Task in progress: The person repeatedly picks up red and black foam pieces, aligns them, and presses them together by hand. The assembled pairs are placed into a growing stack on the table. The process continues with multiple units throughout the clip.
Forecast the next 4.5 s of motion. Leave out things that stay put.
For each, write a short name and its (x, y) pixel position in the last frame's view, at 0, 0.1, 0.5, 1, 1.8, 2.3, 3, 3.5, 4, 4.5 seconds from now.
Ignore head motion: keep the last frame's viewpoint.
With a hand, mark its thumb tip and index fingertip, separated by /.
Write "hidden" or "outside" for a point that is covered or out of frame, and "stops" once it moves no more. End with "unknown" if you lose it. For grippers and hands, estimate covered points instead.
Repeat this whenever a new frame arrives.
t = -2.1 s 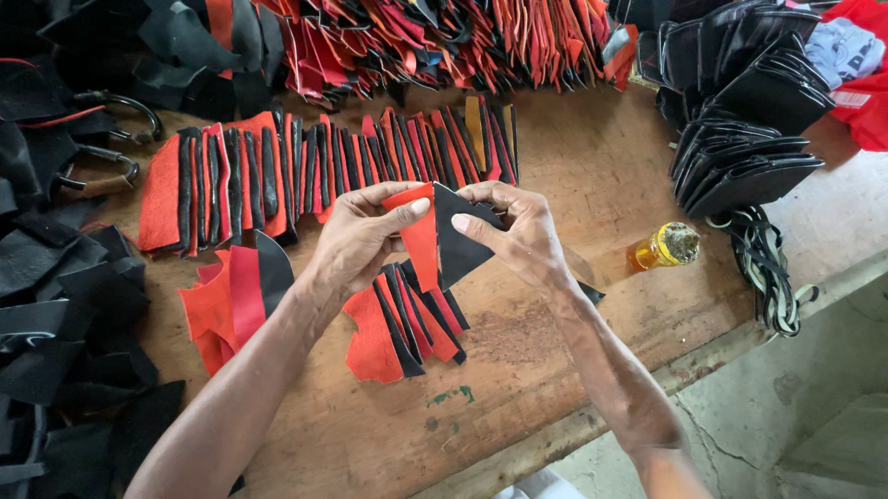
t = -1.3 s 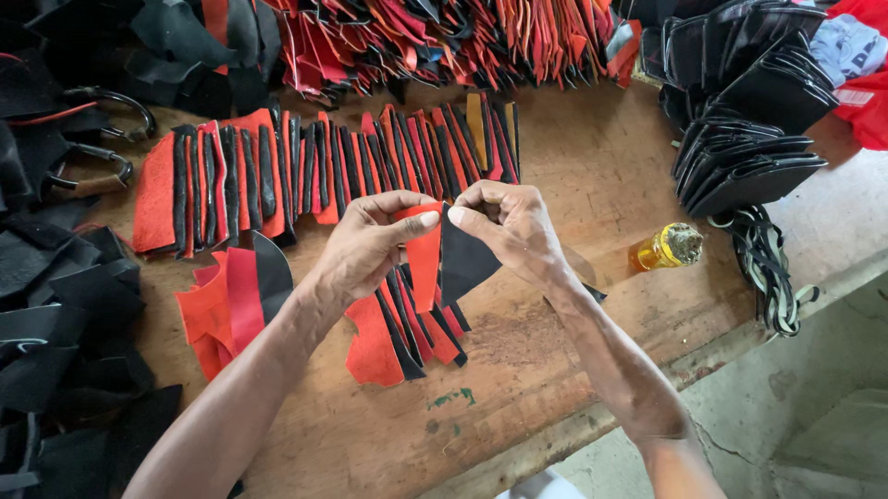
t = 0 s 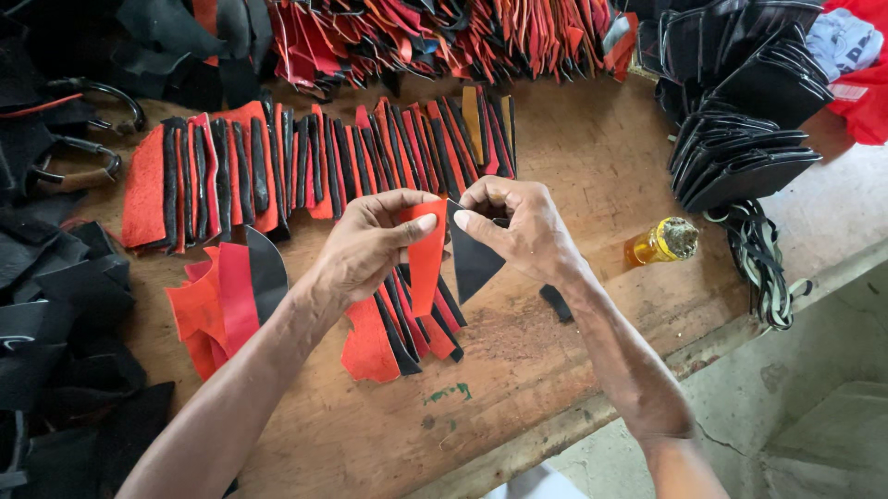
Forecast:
orange-red tapered foam piece: (426, 252) (425, 251) (424, 251) (426, 229) (428, 226) (424, 224) (421, 209) (422, 207) (423, 204) (417, 186)
wide black notched foam piece: (472, 258) (469, 257) (467, 253) (467, 237) (474, 237) (466, 234) (469, 212) (468, 208) (469, 205) (472, 184)
left hand: (430, 220)/(439, 203) (431, 219)/(437, 201) (430, 216)/(435, 199) (429, 208)/(426, 177) (437, 228)/(440, 207) (432, 221)/(435, 200) (429, 217)/(430, 195) (434, 223)/(433, 192) (437, 215)/(433, 186) (432, 215)/(428, 176)
right hand: (461, 217)/(466, 215) (457, 216)/(464, 214) (457, 214)/(461, 211) (459, 221)/(461, 205) (464, 221)/(468, 217) (455, 219)/(462, 220) (453, 223)/(462, 201) (452, 223)/(462, 204) (449, 217)/(464, 197) (461, 217)/(459, 195)

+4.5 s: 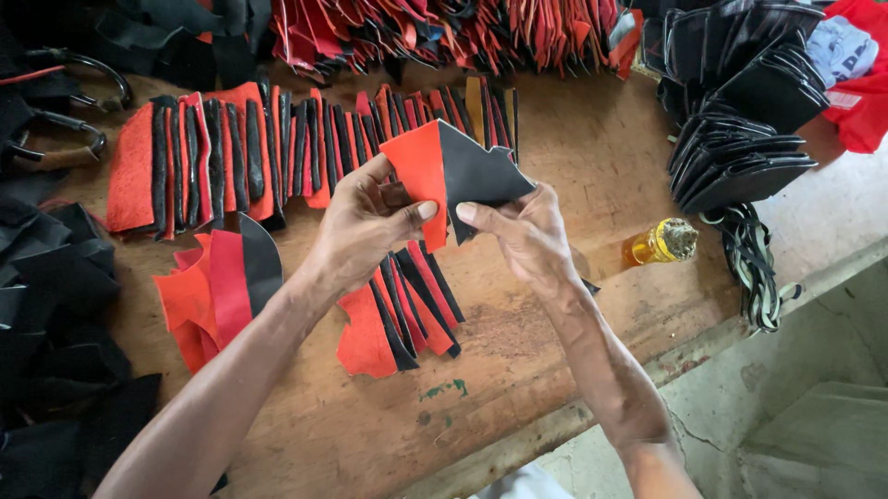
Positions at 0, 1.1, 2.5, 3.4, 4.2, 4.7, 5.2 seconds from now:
orange-red tapered foam piece: (420, 175) (412, 166) (409, 155) (406, 167) (485, 261) (488, 275) (487, 277)
wide black notched foam piece: (477, 176) (471, 168) (469, 152) (466, 166) (520, 270) (494, 250) (506, 263)
small black foam scrap: (590, 288) (590, 288) (590, 288) (590, 288) (585, 286) (536, 258) (532, 269)
left hand: (436, 206)/(431, 165) (434, 203)/(432, 172) (439, 209)/(437, 187) (423, 196)/(433, 196) (478, 257)/(475, 222) (474, 270)/(477, 256) (475, 275)/(468, 259)
right hand: (464, 209)/(462, 186) (452, 202)/(459, 182) (459, 206)/(455, 193) (453, 193)/(450, 191) (564, 302)/(584, 276) (497, 266)/(510, 268) (497, 284)/(513, 282)

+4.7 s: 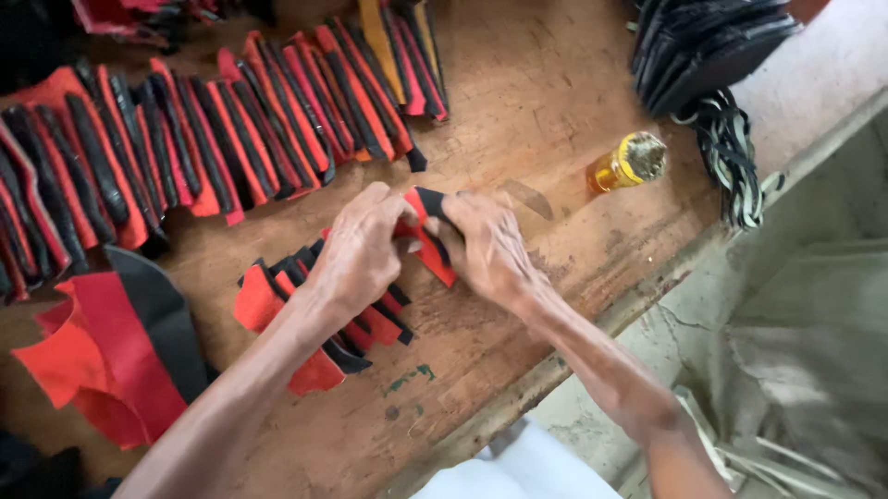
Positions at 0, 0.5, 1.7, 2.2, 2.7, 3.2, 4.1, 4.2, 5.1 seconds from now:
orange-red tapered foam piece: (429, 241) (428, 242) (419, 236) (418, 240) (146, 339) (62, 341) stops
wide black notched foam piece: (434, 207) (449, 217) (452, 220) (451, 231) (195, 361) (102, 350) stops
small black foam scrap: (451, 247) (453, 255) (445, 272) (483, 171) (469, 211) stops
crimson triangular foam piece: hidden hidden hidden hidden hidden (340, 266) (391, 225) (427, 194) (333, 233)
narrow black triangular foam piece: hidden hidden hidden hidden hidden (355, 262) (400, 161) (451, 136) hidden
small fanned stack of red and black foam pieces: (326, 322) (326, 322) (326, 322) (326, 322) (326, 322) (326, 322) (340, 317) (332, 344) (286, 370)
left hand: (410, 240)/(409, 224) (413, 243)/(400, 229) (415, 248)/(395, 217) (405, 238)/(398, 217) (102, 284)/(95, 263) (298, 307)/(243, 242) (344, 288)/(331, 261) (342, 289)/(341, 267) (331, 224)/(338, 205)
right hand: (434, 233)/(449, 232) (438, 251)/(456, 246) (431, 251)/(454, 251) (473, 152)/(503, 141) (468, 158)/(482, 133) (356, 251)/(357, 227) (394, 182)/(401, 173) (438, 152)/(441, 141) (376, 311)/(318, 294)

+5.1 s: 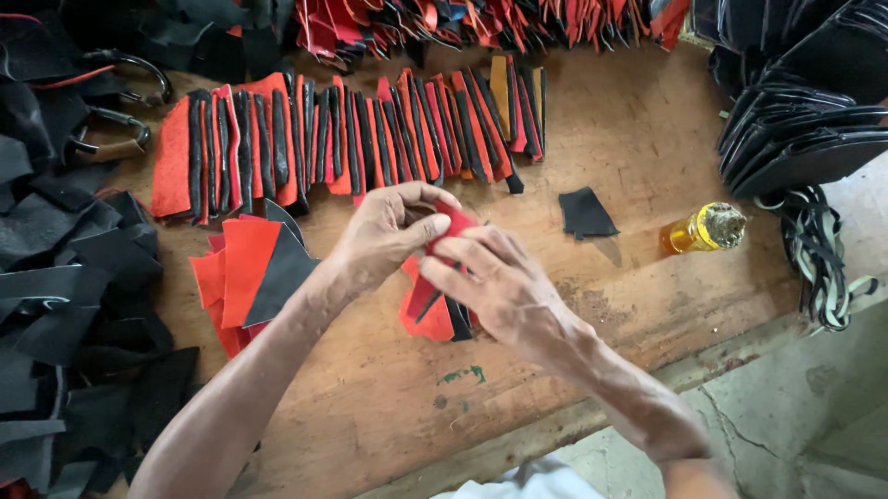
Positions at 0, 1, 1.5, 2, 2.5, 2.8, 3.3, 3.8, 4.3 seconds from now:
crimson triangular foam piece: (450, 230) (429, 215) (431, 197) (409, 156) (407, 140) (406, 136) (413, 141) (423, 147) (427, 146)
narrow black triangular foam piece: hidden (468, 225) (480, 206) (509, 156) (486, 149) (481, 148) stops
left hand: (449, 223)/(458, 210) (433, 192)/(435, 172) (437, 195)/(426, 163) (426, 184)/(437, 166) (438, 206)/(439, 165) (439, 214)/(440, 166) (444, 218)/(446, 163) (447, 215)/(442, 176) (445, 211)/(439, 187)
right hand: (471, 302)/(433, 272) (469, 203)/(473, 186) (484, 189)/(486, 164) (494, 210)/(509, 157) (483, 199)/(490, 159) (474, 201)/(479, 161) (466, 203)/(475, 156) (465, 203)/(473, 160) (467, 202)/(478, 151)

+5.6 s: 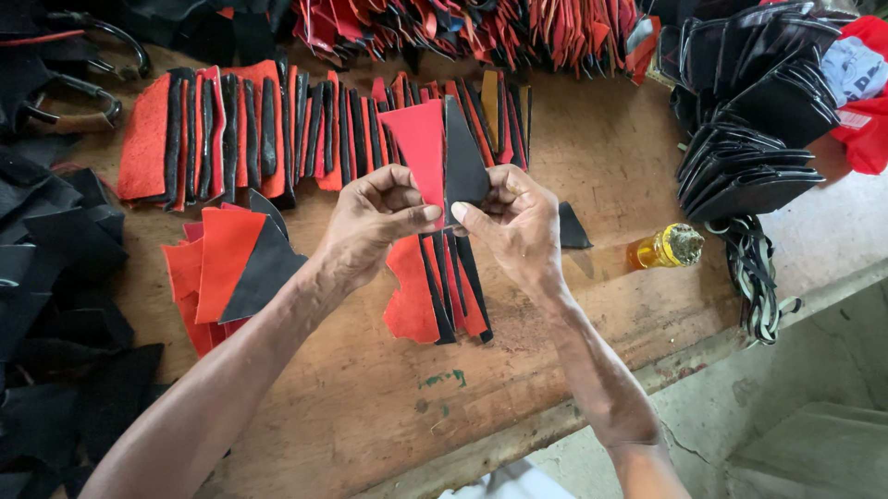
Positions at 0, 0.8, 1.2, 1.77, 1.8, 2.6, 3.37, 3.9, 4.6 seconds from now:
crimson triangular foam piece: (420, 147) (420, 163) (419, 167) (422, 168) (422, 168) (415, 171) (411, 182) stops
narrow black triangular foam piece: (463, 161) (460, 179) (459, 182) (460, 181) (460, 181) (455, 187) (446, 197) (445, 201) (444, 213)
left hand: (431, 213)/(420, 189) (436, 220)/(436, 192) (429, 212)/(427, 192) (433, 209)/(429, 190) (434, 210)/(430, 191) (431, 202)/(429, 185) (429, 207)/(423, 181) (422, 196)/(414, 173) (425, 204)/(420, 173)
right hand: (458, 208)/(468, 189) (454, 215)/(461, 205) (455, 212)/(462, 209) (454, 209)/(461, 206) (454, 209)/(461, 206) (456, 208)/(456, 206) (446, 203)/(450, 198) (443, 188)/(446, 188) (441, 195)/(446, 196)

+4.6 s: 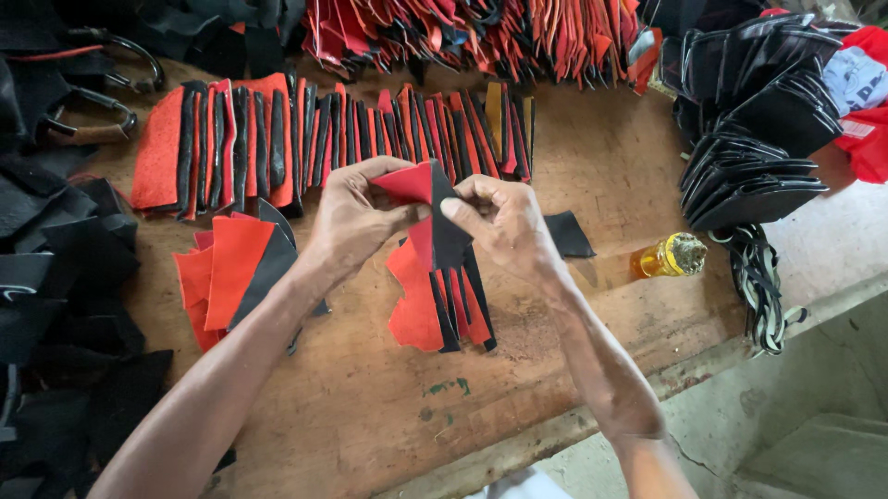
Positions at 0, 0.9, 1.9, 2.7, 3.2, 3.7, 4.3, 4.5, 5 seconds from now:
small black foam scrap: (568, 236) (568, 236) (568, 236) (568, 236) (568, 236) (575, 256) (583, 277) (567, 286) (565, 265)
crimson triangular foam piece: (415, 194) (416, 213) (434, 250) (425, 216) (414, 174) (448, 231) (522, 268) (521, 258) (520, 266)
narrow black triangular foam piece: (448, 222) (448, 233) (470, 266) (452, 244) (456, 185) (489, 241) (539, 266) (539, 255) (534, 251)
left hand: (430, 213)/(425, 182) (426, 201)/(428, 183) (429, 207)/(439, 205) (438, 223)/(442, 215) (433, 221)/(432, 194) (452, 236)/(453, 214) (507, 266)/(510, 243) stops
right hand: (446, 204)/(450, 205) (446, 198)/(446, 192) (443, 198)/(447, 198) (451, 210)/(458, 187) (459, 221)/(456, 210) (544, 238)/(542, 204) (548, 278)/(561, 270) (530, 280)/(549, 279) (531, 273)/(546, 278)

